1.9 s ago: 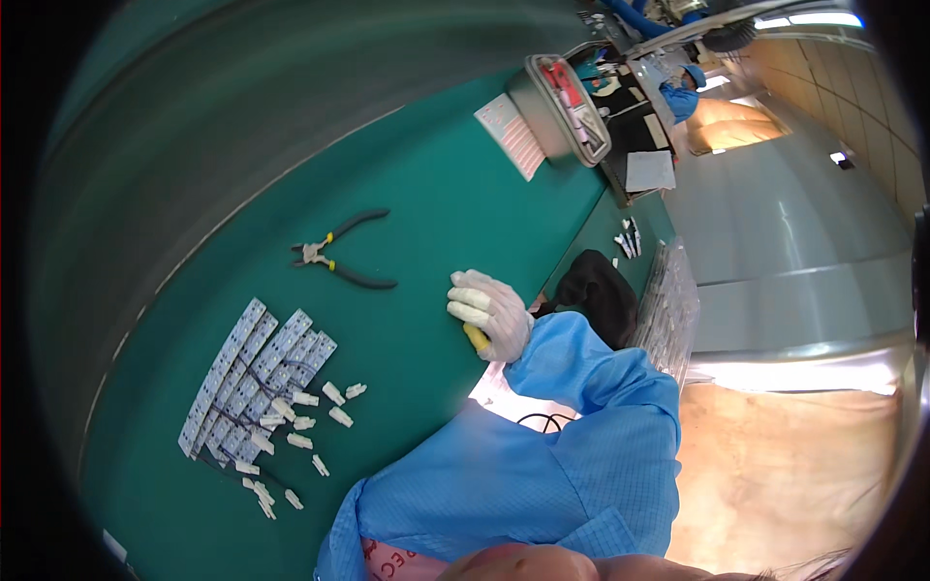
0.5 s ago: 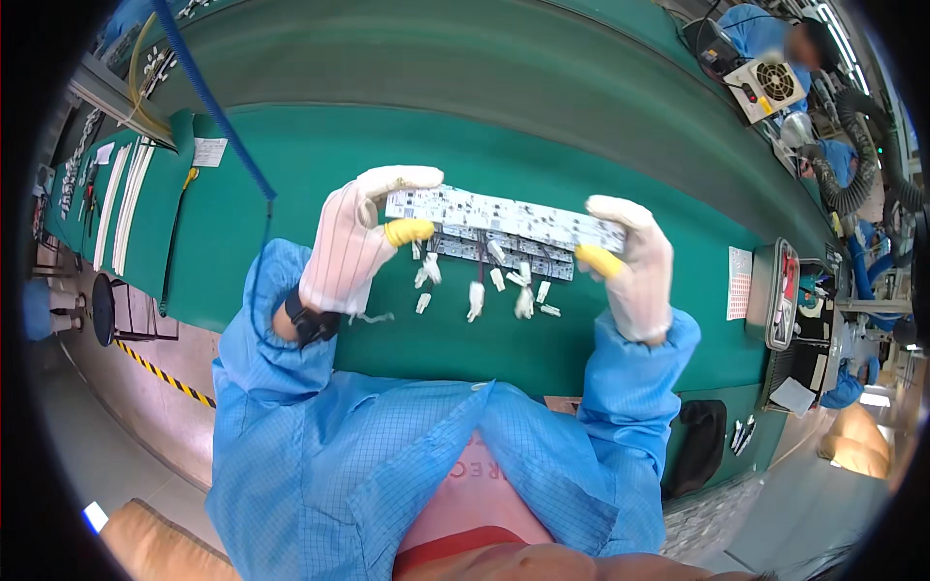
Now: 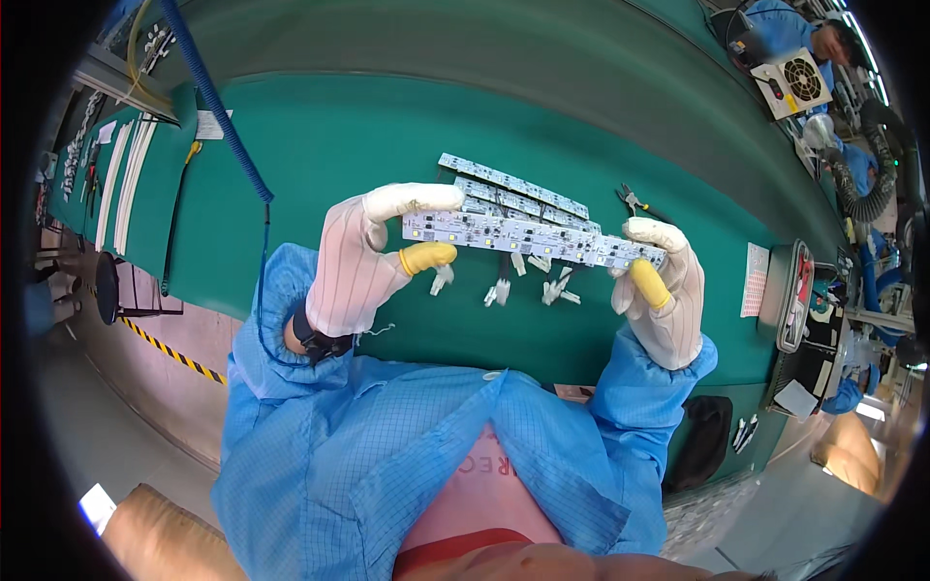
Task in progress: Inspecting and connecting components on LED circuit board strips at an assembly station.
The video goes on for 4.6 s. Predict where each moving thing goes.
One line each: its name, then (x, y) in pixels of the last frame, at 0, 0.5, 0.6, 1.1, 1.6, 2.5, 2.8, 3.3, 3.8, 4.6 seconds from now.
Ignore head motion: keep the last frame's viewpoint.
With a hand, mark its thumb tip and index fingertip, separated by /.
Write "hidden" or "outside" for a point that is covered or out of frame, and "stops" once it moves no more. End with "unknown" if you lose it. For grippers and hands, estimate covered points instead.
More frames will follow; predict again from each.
white LED circuit strip with three wired connectors: (535, 238) (534, 253) (533, 254) (516, 264) (530, 292) stops
cutting pliers with black and yellow handles: (636, 205) (636, 205) (636, 205) (636, 205) (628, 210) (579, 291) (574, 290) (580, 284) stops
left hand: (454, 258)/(446, 190) (425, 278)/(430, 197) (423, 279)/(430, 195) (425, 269)/(428, 198) (482, 293)/(497, 253) (485, 288)/(497, 242) (483, 292)/(498, 247) stops
right hand: (641, 267)/(627, 224) (654, 283)/(636, 236) (655, 285)/(637, 238) (629, 253)/(674, 203) (625, 242)/(641, 206) (577, 320)/(605, 266) (573, 321)/(600, 267) (581, 315)/(609, 261) stops

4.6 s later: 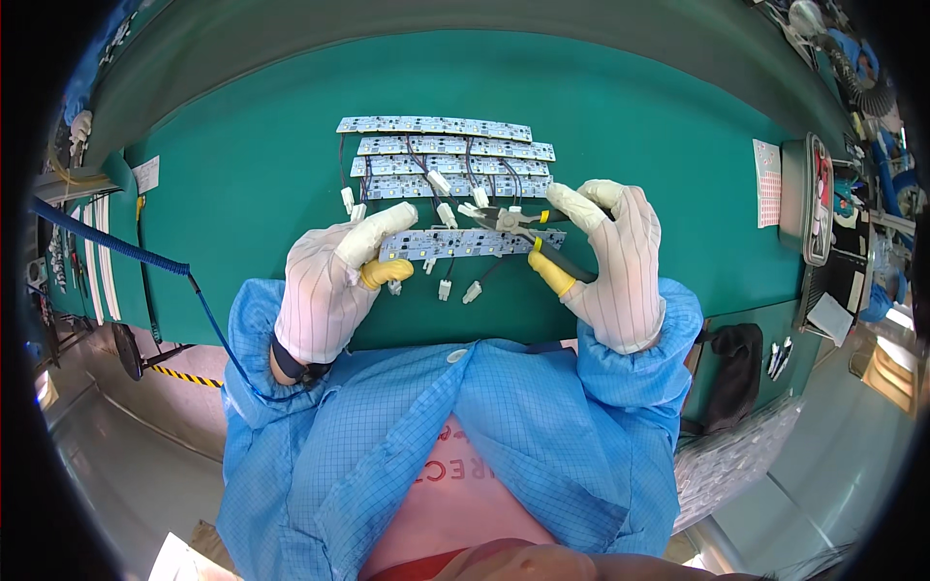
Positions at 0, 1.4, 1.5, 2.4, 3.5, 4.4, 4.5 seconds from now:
white LED circuit strip with three wired connectors: (471, 243) (467, 243) (467, 242) (439, 232) (416, 241) (363, 256) (364, 254)
cutting pliers with black and yellow handles: (530, 227) (546, 214) (533, 227) hidden (573, 182) hidden hidden
left hand: (410, 268)/(409, 211) (404, 263)/(408, 209) (405, 263)/(407, 208) (322, 307)/(315, 214) (316, 306)/(280, 226) (242, 311)/(247, 213) (239, 308)/(244, 207)
right hand: (546, 266)/(556, 191) (554, 253)/(570, 183) (552, 259)/(561, 189) (599, 212)/(607, 152) (629, 230)/(615, 164) (561, 269)/(555, 185) (558, 273)/(546, 187)

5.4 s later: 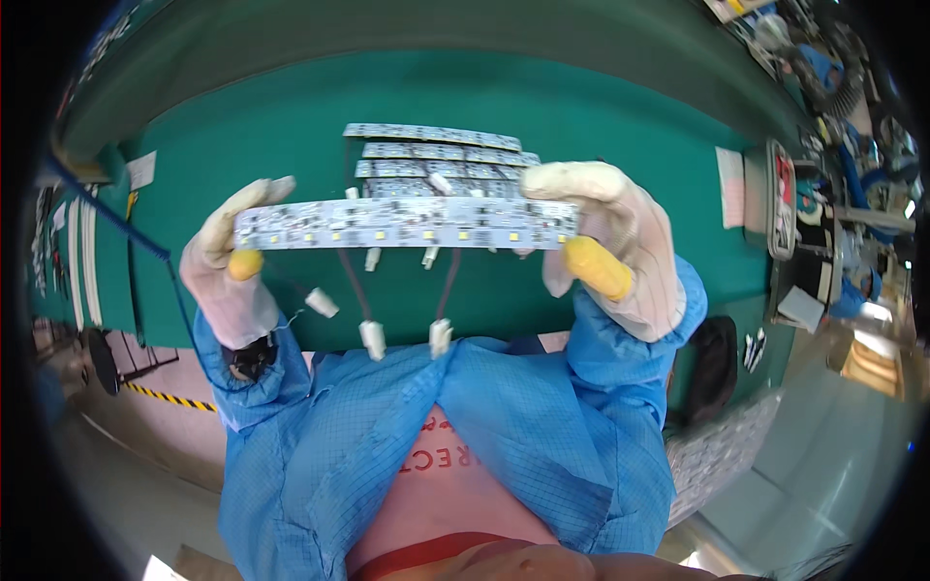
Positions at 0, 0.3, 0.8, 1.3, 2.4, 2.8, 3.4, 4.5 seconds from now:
white LED circuit strip with three wired connectors: (400, 222) (433, 220) (424, 217) (406, 231) (411, 216) (411, 203) (405, 205) (400, 271)
left hand: (257, 245)/(258, 180) (332, 288)/(306, 197) (298, 291)/(300, 191) (261, 280)/(263, 190) (298, 281)/(287, 190) (310, 270)/(293, 185) (296, 254)/(284, 190) (350, 286)/(350, 250)
right hand: (562, 254)/(535, 180) (588, 210)/(584, 160) (599, 216)/(591, 164) (566, 254)/(556, 186) (596, 197)/(570, 155) (580, 187)/(560, 145) (586, 196)/(571, 156) (431, 296)/(439, 205)

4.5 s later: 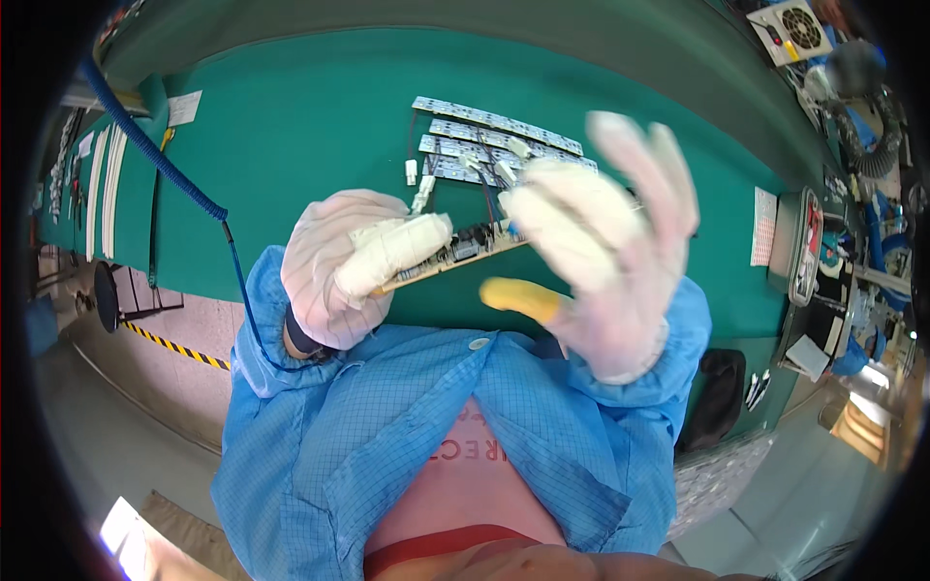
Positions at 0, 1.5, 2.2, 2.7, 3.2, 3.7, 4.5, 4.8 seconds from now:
white LED circuit strip with three wired connectors: (468, 250) (502, 222) (522, 208) (496, 210) (483, 208) (481, 211) stops
left hand: (411, 256)/(419, 219) (399, 245)/(406, 201) (403, 284)/(404, 180) (391, 263)/(378, 173) (345, 246)/(348, 155) (334, 272)/(343, 158) (292, 213)/(290, 142) (300, 199)/(300, 136)
right hand: (500, 279)/(536, 190) (603, 218)/(654, 139) (662, 212)/(657, 168) (671, 227)/(663, 175) (660, 229)/(647, 177) (652, 240)/(644, 189) (606, 277)/(606, 192) (606, 283)/(609, 207)

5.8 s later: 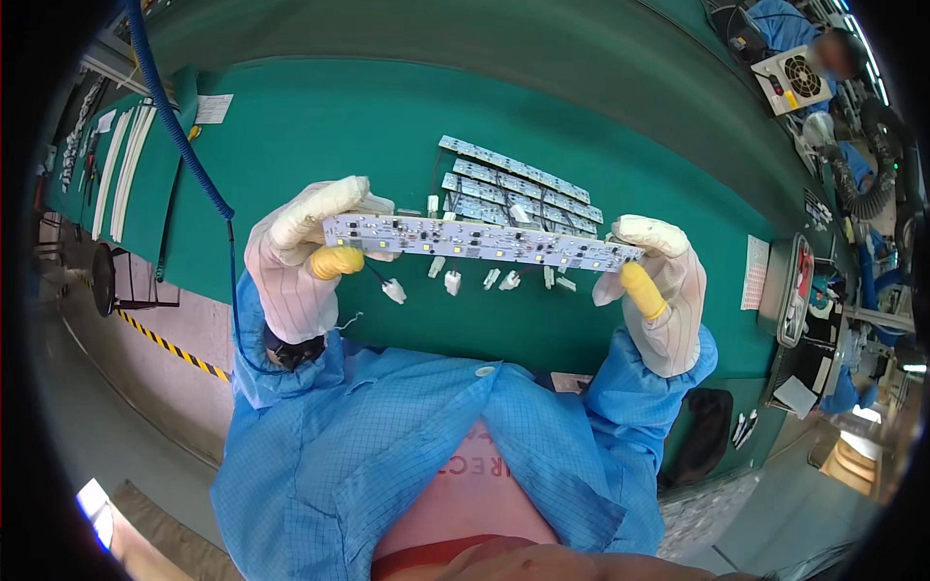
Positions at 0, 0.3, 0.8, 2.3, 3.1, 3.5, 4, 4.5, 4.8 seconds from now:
white LED circuit strip with three wired connectors: (485, 241) (483, 229) (475, 240) (478, 225) (479, 226) (480, 226) (470, 221) (488, 222) (486, 228)
left hand: (353, 271)/(356, 181) (359, 203)/(362, 160) (371, 286)/(375, 181) (380, 254)/(394, 179) (365, 182)/(360, 142) (352, 179)/(345, 141) (336, 182)/(337, 142) (363, 208)/(376, 191) (345, 180)/(360, 161)
right hand: (638, 267)/(625, 220) (627, 297)/(613, 228) (667, 242)/(613, 206) (630, 231)/(612, 202) (591, 295)/(590, 233) (617, 293)/(592, 229) (604, 282)/(591, 224) (634, 226)/(601, 213) (600, 252)/(589, 249)

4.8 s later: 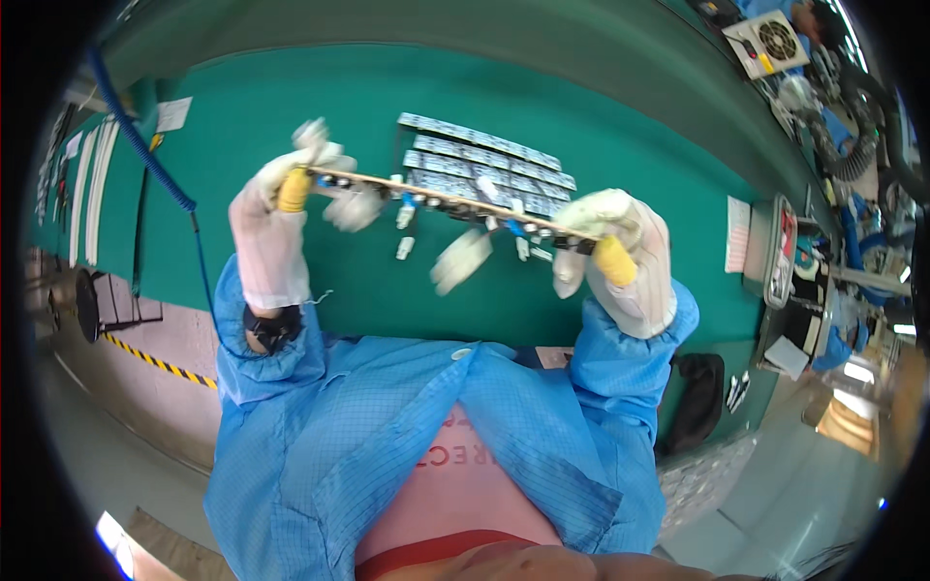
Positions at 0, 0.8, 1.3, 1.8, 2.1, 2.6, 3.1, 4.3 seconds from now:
white LED circuit strip with three wired connectors: (453, 205) (426, 180) (284, 129) stops
white LED circuit strip with three wired connectors: (481, 139) (481, 139) (491, 138) (486, 197) (491, 208) (492, 218) (497, 221) (502, 221)
left hand: (306, 170)/(321, 148) (291, 153)/(327, 128) (237, 142)/(227, 103) (384, 238)/(374, 162) (379, 244)/(375, 176) (376, 268)/(370, 187) (389, 265)/(378, 192) (390, 262)/(384, 187)
right hand: (576, 223)/(565, 220) (555, 212)/(558, 146) (554, 167)/(566, 142) (603, 211)/(614, 164) (621, 218)/(610, 173) (650, 235)/(615, 188) (636, 225)/(619, 186) (640, 222)/(622, 187)

